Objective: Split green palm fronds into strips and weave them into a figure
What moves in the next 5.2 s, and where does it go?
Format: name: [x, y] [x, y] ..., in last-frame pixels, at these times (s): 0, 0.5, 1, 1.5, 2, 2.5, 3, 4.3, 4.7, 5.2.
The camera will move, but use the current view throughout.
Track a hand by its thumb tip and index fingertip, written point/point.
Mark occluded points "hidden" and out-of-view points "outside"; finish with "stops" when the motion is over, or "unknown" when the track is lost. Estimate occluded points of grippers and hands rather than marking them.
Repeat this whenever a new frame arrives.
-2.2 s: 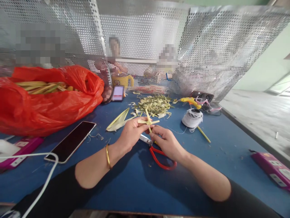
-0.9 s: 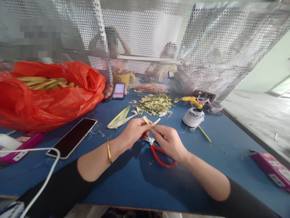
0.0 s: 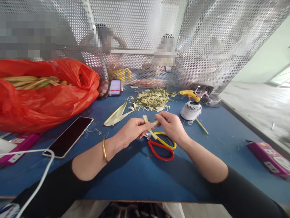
small woven palm-strip cross: [150, 125] [154, 135] [147, 115] [145, 116] [146, 120] [149, 124] [149, 125] [149, 121] stops
tapered yellow-green palm leaf: [202, 126] [202, 126] [202, 126] [202, 126] [202, 126] [202, 126] [202, 126] [155, 127] [152, 128] [155, 132]
left hand: [156, 124]/[151, 132] [160, 132]/[150, 140] [151, 119]/[151, 115] [149, 119]/[147, 114] [152, 121]/[149, 123] [157, 124]/[149, 132] [151, 123]/[151, 127] [153, 118]/[152, 123] [152, 120]/[148, 126] [152, 119]/[152, 125]
right hand: [154, 116]/[155, 123] [151, 122]/[153, 127] [147, 124]/[151, 133] [147, 125]/[150, 135] [149, 126]/[154, 133] [150, 120]/[153, 124] [158, 118]/[160, 123] [153, 128]/[157, 130] [151, 131]/[154, 134] [153, 128]/[157, 136]

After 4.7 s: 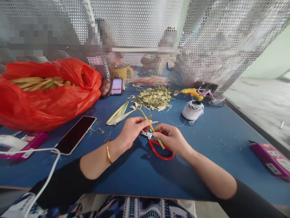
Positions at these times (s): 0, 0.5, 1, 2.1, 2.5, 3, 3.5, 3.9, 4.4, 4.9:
tapered yellow-green palm leaf: [153, 129] [155, 132] [149, 125] [158, 127] [159, 126] [158, 124] [156, 125] [156, 126] [150, 122] [154, 119]
left hand: [153, 121]/[149, 127] [153, 120]/[153, 126] [161, 128]/[153, 129] [159, 134]/[157, 133] [159, 135]/[157, 139] [156, 130]/[157, 131] [157, 129]/[155, 133] [158, 128]/[153, 133] [154, 123]/[150, 128] [152, 124]/[149, 128]
right hand: [152, 132]/[155, 135] [153, 129]/[157, 137] [155, 135]/[157, 141] [159, 126]/[160, 132] [159, 125]/[160, 129] [155, 130]/[159, 134] [157, 130]/[159, 134] [157, 132]/[158, 138] [147, 152]/[150, 158] [169, 113]/[169, 112]

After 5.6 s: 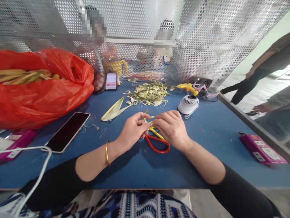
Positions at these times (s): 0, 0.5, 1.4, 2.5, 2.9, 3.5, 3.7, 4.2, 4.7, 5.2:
tapered yellow-green palm leaf: [150, 122] [154, 129] [146, 133] [150, 140] [152, 141] [143, 138] [144, 137] [145, 134] [135, 123] [124, 112]
scissors with red and yellow handles: [154, 137] [154, 137] [154, 137] [154, 137] [154, 137] [154, 137] [154, 137] [154, 137] [152, 135] [166, 119]
left hand: [153, 123]/[151, 120] [154, 119]/[151, 121] [154, 121]/[150, 122] [158, 131]/[151, 133] [159, 132]/[152, 133] [154, 130]/[152, 128] [155, 131]/[150, 130] [156, 127]/[152, 129] [144, 116]/[144, 114] [132, 103]/[130, 103]
right hand: [154, 123]/[153, 125] [152, 128]/[153, 125] [149, 128]/[153, 130] [151, 125]/[153, 126] [150, 127]/[158, 128] [153, 122]/[156, 127] [154, 123]/[154, 126] [157, 121]/[155, 124] [164, 141]/[154, 131] [165, 130]/[158, 118]

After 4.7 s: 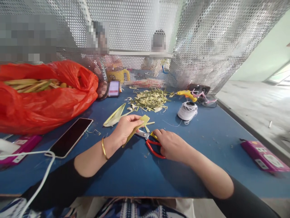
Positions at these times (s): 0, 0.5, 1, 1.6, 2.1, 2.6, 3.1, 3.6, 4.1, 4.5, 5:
tapered yellow-green palm leaf: [136, 128] [125, 118] [132, 117] [139, 116] [141, 124] [148, 138] [146, 138] [148, 134] [151, 124] [144, 125] [144, 118]
scissors with red and yellow handles: [152, 140] [165, 125] [164, 125] [167, 123] [165, 123] [162, 130] stops
left hand: [144, 122]/[145, 120] [133, 110]/[131, 109] [141, 110]/[139, 110] [152, 110]/[149, 110] [146, 115]/[147, 113] [153, 130]/[152, 128] [152, 131]/[148, 132] [151, 135]/[147, 136] [147, 129]/[145, 130] [139, 119]/[137, 117] [151, 126]/[146, 132]
right hand: [164, 147]/[155, 137] [165, 135]/[157, 124] [158, 133]/[156, 121] [158, 127]/[158, 125] [166, 125]/[167, 120] [154, 126]/[152, 124] [147, 124]/[150, 127] [155, 121]/[156, 122] [162, 118]/[160, 120] [153, 137]/[145, 141] [151, 133]/[146, 135]

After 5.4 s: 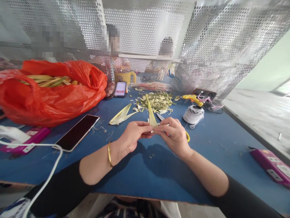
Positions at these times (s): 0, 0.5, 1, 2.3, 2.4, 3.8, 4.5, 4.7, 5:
tapered yellow-green palm leaf: [151, 115] [154, 114] [159, 114] [154, 114] [154, 114] [151, 116] [155, 114] [153, 114] [153, 117]
right hand: [155, 129]/[153, 132] [156, 127]/[157, 131] [157, 129]/[159, 131] [159, 126]/[157, 129] [159, 126]/[157, 130] [156, 128]/[153, 130] [158, 127]/[158, 129] [158, 127]/[156, 128] [157, 127]/[154, 130]

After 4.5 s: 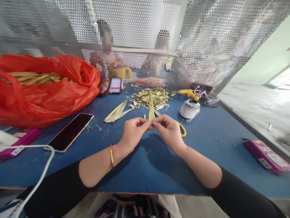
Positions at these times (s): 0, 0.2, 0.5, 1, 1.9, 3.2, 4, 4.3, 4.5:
tapered yellow-green palm leaf: [151, 110] [149, 110] [148, 112] [151, 111] [148, 112] [150, 114] stops

